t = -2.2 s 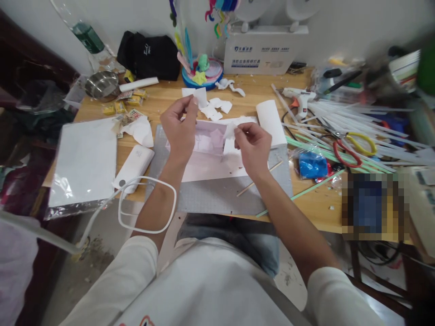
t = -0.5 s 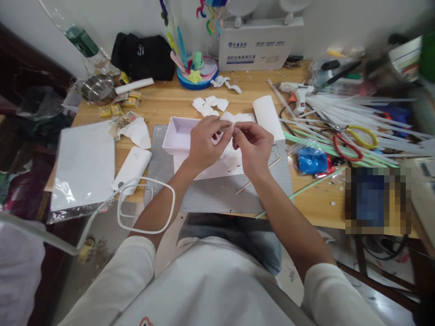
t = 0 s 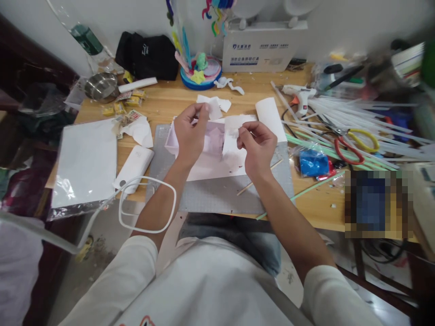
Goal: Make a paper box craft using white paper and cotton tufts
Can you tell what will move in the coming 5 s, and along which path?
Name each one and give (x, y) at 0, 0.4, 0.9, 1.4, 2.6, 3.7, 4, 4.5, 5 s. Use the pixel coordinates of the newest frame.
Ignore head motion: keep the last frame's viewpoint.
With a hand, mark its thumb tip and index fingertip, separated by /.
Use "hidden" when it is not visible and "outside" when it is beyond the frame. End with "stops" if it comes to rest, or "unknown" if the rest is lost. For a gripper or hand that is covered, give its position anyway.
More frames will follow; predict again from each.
white tissue paper piece: (211, 108) (215, 109) (233, 122) (235, 123) (192, 97) (220, 109) (236, 127) (242, 126) (238, 129)
thin white tissue layer: (233, 126) (218, 136) hidden hidden hidden hidden hidden hidden hidden
left hand: (208, 105)/(212, 112) (218, 110)/(218, 111) (237, 128)/(234, 129) (237, 130)/(236, 133) (196, 99)/(184, 89) (221, 110)/(218, 113) (244, 128)/(235, 132) (244, 130)/(241, 126) (235, 134)/(240, 119)
right hand: (238, 128)/(240, 131) (220, 134)/(221, 140) (240, 127)/(238, 125) (240, 128)/(239, 128) (213, 133)/(214, 136) (243, 116)/(242, 119) (238, 128)/(242, 126) (247, 124)/(249, 127) (234, 135)/(243, 134)

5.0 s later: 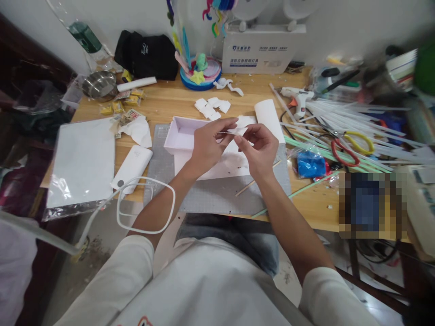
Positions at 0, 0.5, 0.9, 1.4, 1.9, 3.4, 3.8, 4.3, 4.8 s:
left hand: (234, 135)/(239, 120) (240, 131)/(241, 123) (241, 136)/(248, 124) (238, 136)/(245, 127) (229, 121)/(233, 117) (241, 130)/(243, 130) (242, 131)/(244, 132) (240, 135)/(244, 132) (239, 135)/(244, 133)
right hand: (234, 136)/(242, 135) (242, 131)/(244, 137) (243, 133)/(241, 142) (242, 133)/(238, 142) (246, 131)/(243, 143) (242, 132)/(240, 133) (241, 132)/(239, 133) (250, 127)/(244, 137) (248, 128)/(245, 138)

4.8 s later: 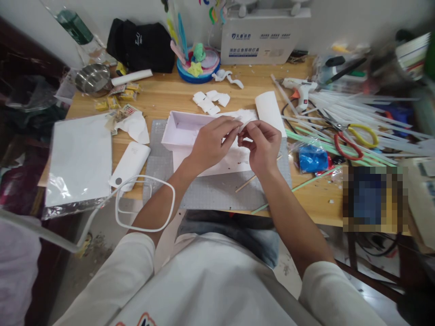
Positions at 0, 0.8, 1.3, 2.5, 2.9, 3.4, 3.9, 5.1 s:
left hand: (239, 130)/(244, 127) (239, 130)/(242, 129) (236, 131)/(239, 128) (238, 129)/(236, 137) (240, 127)/(233, 140) (240, 124)/(236, 135) (239, 127)/(237, 139) (238, 126)/(237, 135)
right hand: (248, 122)/(244, 133) (246, 124)/(243, 132) (241, 132)/(237, 137) (239, 127)/(238, 131) (239, 128)/(239, 132) (240, 128)/(240, 132) (237, 130)/(238, 134) (242, 128)/(241, 131)

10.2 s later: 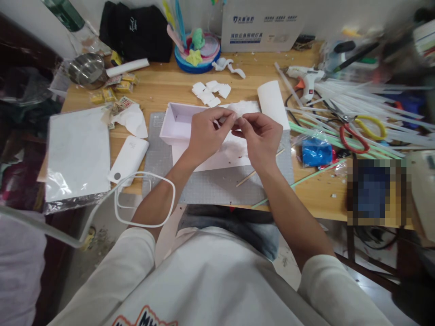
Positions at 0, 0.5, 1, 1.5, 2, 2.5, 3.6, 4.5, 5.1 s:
white tissue paper piece: (239, 113) (236, 113) (237, 112) (239, 113) (238, 116) (234, 110) (206, 87) (237, 110) (234, 106)
left hand: (236, 115)/(237, 121) (234, 110)/(233, 117) (230, 104)/(231, 110) (237, 108)/(233, 108) (237, 113)/(237, 111) (233, 107)/(230, 104) (204, 83)/(205, 91) (236, 110)/(230, 111) (237, 118)/(240, 119)
right hand: (238, 118)/(238, 122) (241, 116)/(240, 122) (243, 115)/(243, 121) (250, 110)/(239, 124) (238, 115)/(238, 126) (236, 117)/(236, 127) (213, 118)/(215, 115) (240, 112)/(246, 112) (240, 115)/(238, 114)

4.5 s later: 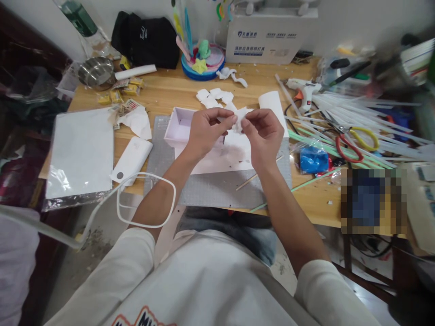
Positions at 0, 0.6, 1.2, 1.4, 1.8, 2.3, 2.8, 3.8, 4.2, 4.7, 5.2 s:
left hand: (239, 117)/(233, 117) (240, 124)/(242, 125) (239, 124)/(239, 126) (238, 124)/(239, 125) (238, 124)/(237, 126) (240, 124)/(240, 124) (239, 123)/(238, 126) (241, 123)/(239, 125) (241, 122)/(239, 127) (242, 123)/(239, 128) (241, 123)/(240, 124)
right hand: (243, 119)/(248, 119) (243, 122)/(241, 120) (243, 122)/(238, 123) (242, 123)/(239, 123) (243, 124)/(240, 126) (243, 124)/(240, 126) (242, 125)/(238, 126) (243, 122)/(241, 121) stops

